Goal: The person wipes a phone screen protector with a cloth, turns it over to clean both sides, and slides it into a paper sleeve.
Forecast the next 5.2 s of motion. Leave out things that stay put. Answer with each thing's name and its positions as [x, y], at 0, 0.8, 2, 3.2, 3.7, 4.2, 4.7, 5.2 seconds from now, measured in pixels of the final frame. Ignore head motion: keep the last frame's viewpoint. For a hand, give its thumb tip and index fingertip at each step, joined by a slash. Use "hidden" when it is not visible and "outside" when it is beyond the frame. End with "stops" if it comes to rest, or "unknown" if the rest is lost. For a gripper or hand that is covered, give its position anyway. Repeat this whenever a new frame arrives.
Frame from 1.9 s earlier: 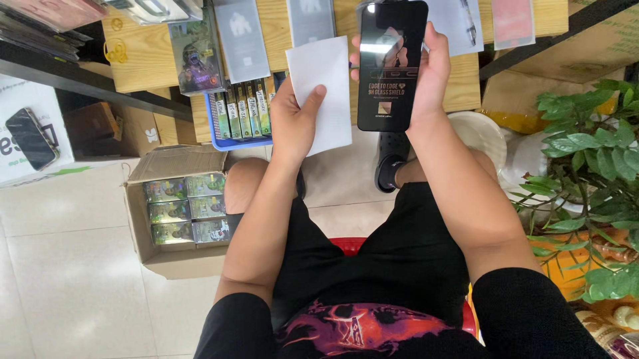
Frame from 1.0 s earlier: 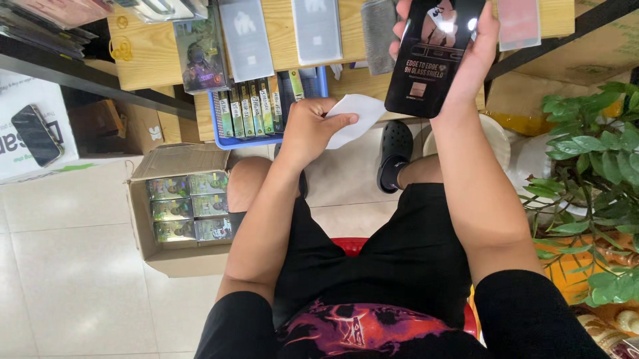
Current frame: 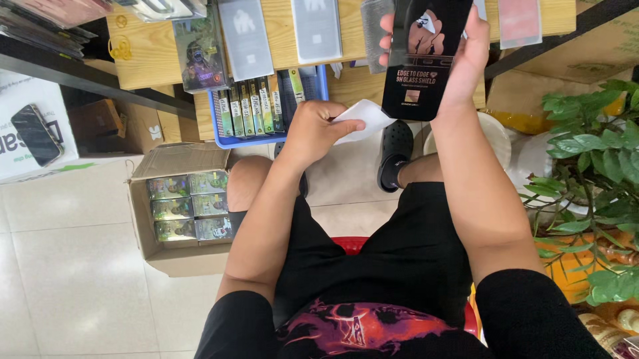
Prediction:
black glass screen protector: [421, 53] [386, 72] [377, 95] [339, 114] [333, 107] [331, 104] [316, 92] [318, 79]
white translucent paper sleeve: [363, 121] [381, 142] [371, 136] [339, 111] [331, 103] [330, 100] [315, 89] [315, 76]
left hand: [364, 123]/[331, 132] [362, 106]/[379, 113] [337, 101]/[396, 92] [337, 104]/[343, 55] [322, 87]/[328, 46] [323, 83]/[322, 63] [306, 73]/[301, 64] [298, 70]/[292, 52]
right hand: [469, 12]/[412, 8] [419, 33]/[389, 9] [420, 28]/[385, 20] outside/[274, 343] unknown

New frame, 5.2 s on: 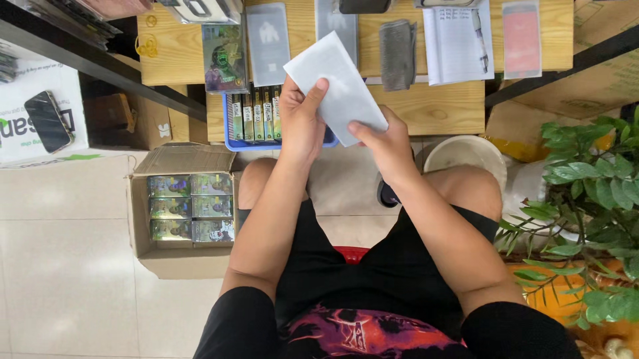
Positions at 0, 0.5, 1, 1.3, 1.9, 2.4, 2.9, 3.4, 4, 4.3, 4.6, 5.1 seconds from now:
black glass screen protector: [337, 92] [371, 102] [370, 100] [364, 92] [360, 88] [355, 91] [366, 99] [370, 102] [367, 96] [368, 92] stops
white translucent paper sleeve: [335, 89] [370, 102] [369, 99] [363, 91] [358, 87] [353, 91] [365, 99] [369, 102] [366, 95] [367, 91] stops
left hand: [322, 81]/[317, 65] [359, 105]/[338, 91] [358, 102]/[333, 92] [330, 87]/[330, 67] [309, 77]/[320, 60] [318, 83]/[302, 48] [344, 95]/[334, 66] [357, 105]/[334, 89] [335, 90]/[333, 82] [326, 87]/[330, 84] [324, 88]/[328, 86] [322, 85]/[323, 79]
right hand: [352, 124]/[359, 116] [367, 109]/[406, 99] [371, 103]/[411, 99] [391, 96]/[396, 89] [401, 103]/[398, 94] [420, 88]/[414, 61] [400, 92]/[408, 68] [367, 109]/[416, 72] [386, 96]/[403, 90] [395, 92]/[403, 88] [399, 93]/[401, 89] [400, 92]/[401, 89]

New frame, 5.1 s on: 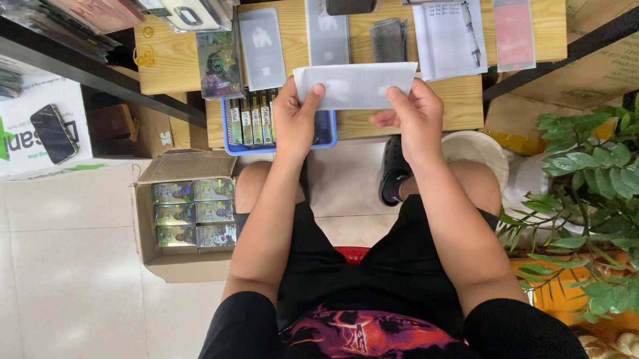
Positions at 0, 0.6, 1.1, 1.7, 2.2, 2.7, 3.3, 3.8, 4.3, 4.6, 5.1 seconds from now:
black glass screen protector: [356, 88] [339, 72] [327, 36] [323, 41] stops
white translucent paper sleeve: [355, 87] [339, 71] [327, 36] [323, 40] stops
black glass screen protector: [262, 50] [262, 50] [262, 50] [262, 50] [262, 50] [260, 49] [262, 58] [277, 59] [283, 75] [299, 82] [349, 81]
white translucent paper sleeve: [262, 49] [262, 49] [262, 49] [262, 49] [262, 49] [260, 48] [262, 56] [277, 57] [283, 73] [299, 81] [349, 79]
left hand: [313, 87]/[314, 81] [301, 81]/[295, 68] [294, 79]/[296, 68] [436, 272]/[440, 264] [419, 312]/[426, 296] [404, 294]/[413, 283] [407, 290]/[422, 282] [417, 305]/[430, 291] [396, 278]/[412, 271] [453, 323]/[441, 295] outside
right hand: [390, 90]/[391, 88] [347, 110]/[340, 96] [329, 77]/[326, 62] [356, 62]/[361, 50] [274, 95]/[266, 92] [283, 83]/[281, 73] [279, 85]/[278, 85] [286, 90]/[287, 91] [297, 104]/[301, 104] [317, 117]/[326, 116] [359, 118]/[374, 119]

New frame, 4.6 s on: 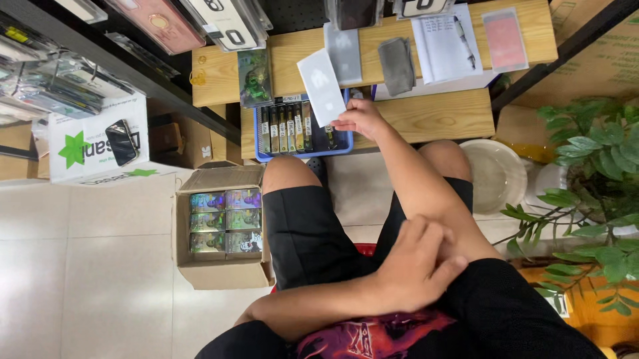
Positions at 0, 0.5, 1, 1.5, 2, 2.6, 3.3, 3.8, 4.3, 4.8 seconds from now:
black glass screen protector: [323, 89] [365, 85] [393, 64] [406, 58] [402, 59] [396, 66] [388, 84] [382, 85] [374, 82] [366, 75]
white translucent paper sleeve: [323, 88] [365, 84] [393, 63] [406, 57] [403, 58] [396, 65] [388, 84] [383, 84] [374, 81] [366, 74]
left hand: [460, 261]/[449, 243] [516, 331]/[507, 296] [503, 325]/[489, 296] [482, 321]/[475, 294] [466, 285]/[451, 249] [466, 270]/[462, 225] [419, 195]/[425, 168] [468, 279]/[501, 245] [492, 340]/[532, 302] [352, 169]/[347, 167]
right hand: [338, 116]/[345, 115] [375, 115]/[388, 115] [394, 100]/[405, 99] [401, 96]/[410, 96] [397, 95]/[408, 95] [392, 99]/[402, 98] [391, 106]/[401, 109] [385, 110]/[397, 112] [379, 114]/[391, 115] [376, 114]/[386, 113]

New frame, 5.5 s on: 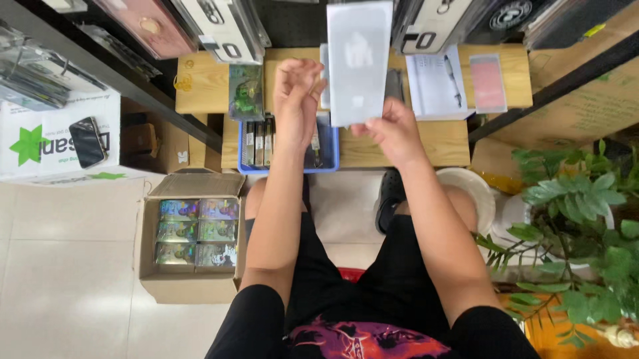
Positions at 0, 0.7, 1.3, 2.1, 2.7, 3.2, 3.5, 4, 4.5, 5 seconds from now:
black glass screen protector: [358, 66] [342, 88] [338, 86] [383, 116] [452, 88] [390, 109] [372, 121] [347, 104] [355, 111] [351, 108]
white translucent paper sleeve: [358, 64] [342, 86] [339, 95] [378, 129] [387, 164] [379, 135] [368, 138] [346, 107] [352, 114] [346, 111]
left hand: [313, 76]/[302, 66] [319, 54]/[362, 60] [320, 67]/[361, 75] [360, 89]/[398, 105] [382, 158]/[409, 165] [366, 109]/[404, 113] [348, 124]/[365, 118] [321, 88]/[366, 82] [329, 96]/[374, 102] [327, 94]/[366, 92]
right hand: [365, 122]/[375, 121] [351, 124]/[350, 127] [344, 137]/[347, 136] [426, 92]/[384, 56] [505, 56]/[484, 33] [427, 69]/[404, 57] [403, 81]/[382, 68] [409, 75]/[410, 79] [383, 98]/[392, 59] [354, 131]/[345, 89]

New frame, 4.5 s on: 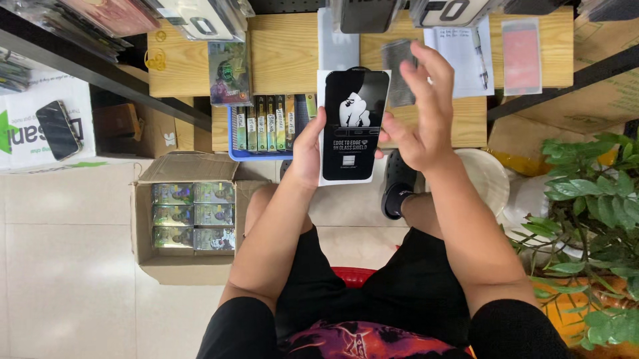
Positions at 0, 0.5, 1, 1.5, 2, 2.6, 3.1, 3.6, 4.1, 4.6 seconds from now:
black glass screen protector: [353, 125] [349, 120] [305, 100] [353, 131] [353, 128] [354, 123] [313, 105] [339, 125] [315, 108] [313, 110]
white translucent paper sleeve: [349, 129] [342, 124] [300, 106] [344, 130] [347, 128] [346, 125] [309, 107] [332, 122] [313, 109] [310, 112]
left hand: [322, 107]/[377, 112] [320, 103]/[367, 100] [268, 83]/[324, 71] [333, 111]/[370, 125] [328, 103]/[360, 97] [329, 102]/[364, 98] [276, 74]/[332, 75] [311, 101]/[360, 103] [282, 87]/[333, 81] [279, 90]/[334, 87]
right hand: [387, 112]/[401, 67] [352, 152]/[340, 99] [312, 202]/[291, 170] [366, 148]/[344, 97] [348, 156]/[332, 104] [350, 128]/[350, 63] [309, 192]/[292, 151] [370, 128]/[363, 73] [314, 197]/[293, 156] [329, 186]/[303, 149]

